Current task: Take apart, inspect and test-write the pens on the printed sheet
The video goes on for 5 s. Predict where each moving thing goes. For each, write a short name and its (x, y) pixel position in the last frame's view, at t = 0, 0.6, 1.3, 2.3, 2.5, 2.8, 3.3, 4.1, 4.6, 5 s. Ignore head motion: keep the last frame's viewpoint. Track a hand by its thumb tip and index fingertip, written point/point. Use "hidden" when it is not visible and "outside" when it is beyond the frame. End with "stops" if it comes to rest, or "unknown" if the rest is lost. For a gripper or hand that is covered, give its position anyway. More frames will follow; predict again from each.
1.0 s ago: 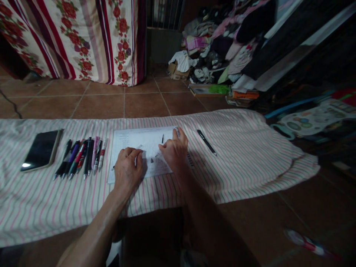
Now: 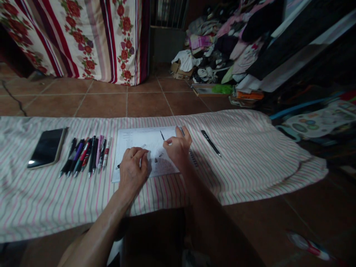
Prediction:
clear pen barrel with black clicker: (133, 158) (134, 159) (134, 159) (133, 158) (136, 157) (132, 154) (129, 150) (135, 155) (139, 151) (142, 153)
thin ink refill: (163, 137) (166, 132) (190, 131) (186, 133) (183, 135) (181, 136) stops
left hand: (146, 154)/(149, 152) (154, 152)/(157, 151) (149, 151)/(150, 150) (154, 155)/(154, 153) (145, 151)/(146, 150) (136, 151)/(135, 148) (132, 150)/(133, 147) (133, 148)/(139, 145) (142, 150)/(143, 149) (144, 155)/(145, 151)
right hand: (167, 141)/(166, 143) (168, 136)/(166, 139) (189, 134)/(189, 132) (183, 134)/(182, 134) (181, 135)/(180, 135) (178, 137)/(178, 135) stops

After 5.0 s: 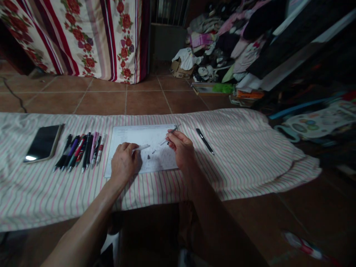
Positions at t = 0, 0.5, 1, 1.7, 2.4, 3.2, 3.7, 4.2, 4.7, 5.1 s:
left hand: (137, 151)/(138, 148) (136, 151)/(141, 143) (137, 154)/(142, 147) (138, 153)/(142, 148) (140, 150)/(143, 146) stops

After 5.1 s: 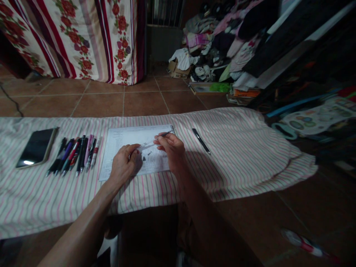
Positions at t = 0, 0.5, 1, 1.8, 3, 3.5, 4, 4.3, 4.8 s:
thin ink refill: (161, 137) (162, 136) (162, 137) (161, 137) (139, 142) (135, 144) (135, 147) (138, 146) (144, 147)
small pen spring: (150, 153) (150, 153) (150, 153) (150, 153) (150, 153) (150, 153) (148, 152) (149, 143) (152, 143)
left hand: (136, 151)/(140, 147) (137, 152)/(141, 147) (136, 152)/(141, 147) (136, 152)/(141, 148) (134, 150)/(139, 148) (129, 151)/(134, 149) (132, 152)/(132, 149) (134, 152)/(134, 149) (138, 153)/(139, 150)
right hand: (159, 137)/(160, 136) (160, 136)/(160, 135) (161, 136)/(160, 135) (160, 138)/(159, 136) (153, 145)/(151, 142) (153, 153)/(148, 152) (149, 151)/(148, 152) (151, 147)/(147, 143) (155, 142)/(154, 140)

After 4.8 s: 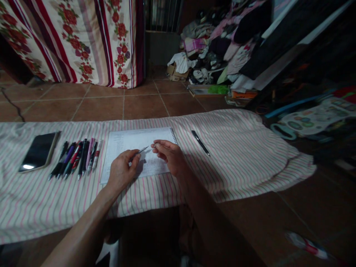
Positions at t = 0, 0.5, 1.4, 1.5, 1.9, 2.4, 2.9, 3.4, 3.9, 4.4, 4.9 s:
thin ink refill: (145, 149) (148, 151) hidden hidden hidden hidden hidden (140, 145) (137, 145) (137, 146) (145, 148)
small metal pen tip cone: (145, 161) (145, 161) (145, 161) (145, 161) (145, 161) (145, 161) (145, 161) (145, 161) (144, 160) (145, 157) (153, 146)
right hand: (156, 144)/(154, 143) (157, 144)/(156, 143) (156, 145)/(154, 144) (155, 145)/(154, 144) (152, 147)/(151, 146) (150, 149)/(149, 147) (149, 148)/(149, 144) (149, 153)/(147, 151) (142, 161)/(143, 160) (145, 159)/(143, 158) (156, 145)/(154, 142)

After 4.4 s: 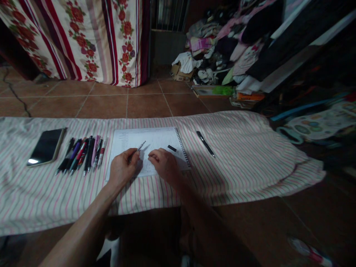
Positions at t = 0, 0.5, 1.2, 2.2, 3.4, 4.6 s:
clear pen barrel with black clicker: (137, 151) (144, 154) (142, 152) (141, 152) (143, 154) (148, 156)
thin ink refill: (142, 145) (150, 148) (148, 146) (147, 146) (149, 147) hidden
black pen grip section: (172, 148) (172, 148) (172, 148) hidden (166, 146) (162, 149)
small metal pen tip cone: (150, 156) (159, 146) (156, 149) hidden (158, 152) (158, 152)
left hand: (139, 153)/(139, 151) (146, 156)/(146, 154) (144, 154)/(143, 152) (143, 153)/(141, 151) (144, 155)/(143, 152) (149, 158)/(149, 156)
right hand: (150, 158)/(148, 157) (161, 145)/(160, 142) (161, 147)/(159, 146) (157, 152)/(157, 148) (169, 147)/(165, 145) (166, 147)/(163, 142)

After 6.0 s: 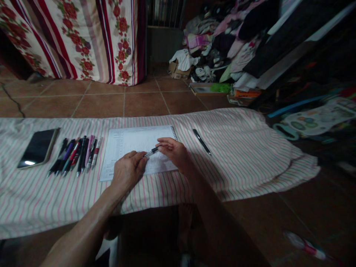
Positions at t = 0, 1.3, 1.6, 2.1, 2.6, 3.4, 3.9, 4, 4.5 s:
clear pen barrel with black clicker: (144, 156) (142, 157) (144, 157) (143, 159) (145, 157) (144, 158) (134, 151) stops
black pen grip section: (155, 150) (152, 152) (154, 151) (152, 155) (153, 152) (151, 152) (140, 143) (140, 144) (136, 142)
left hand: (145, 158)/(146, 154) (143, 160)/(148, 152) (146, 159)/(147, 155) (146, 161)/(148, 157) (146, 159)/(148, 155) (145, 161)/(147, 160) (136, 153)/(138, 154) (136, 154)/(138, 154) (138, 155)/(142, 152)
right hand: (158, 148)/(157, 141) (156, 152)/(154, 150) (157, 151)/(155, 147) (155, 155)/(154, 153) (155, 151)/(155, 141) (149, 153)/(149, 151) (159, 146)/(158, 146) (155, 148)/(154, 147) (154, 147)/(150, 145)

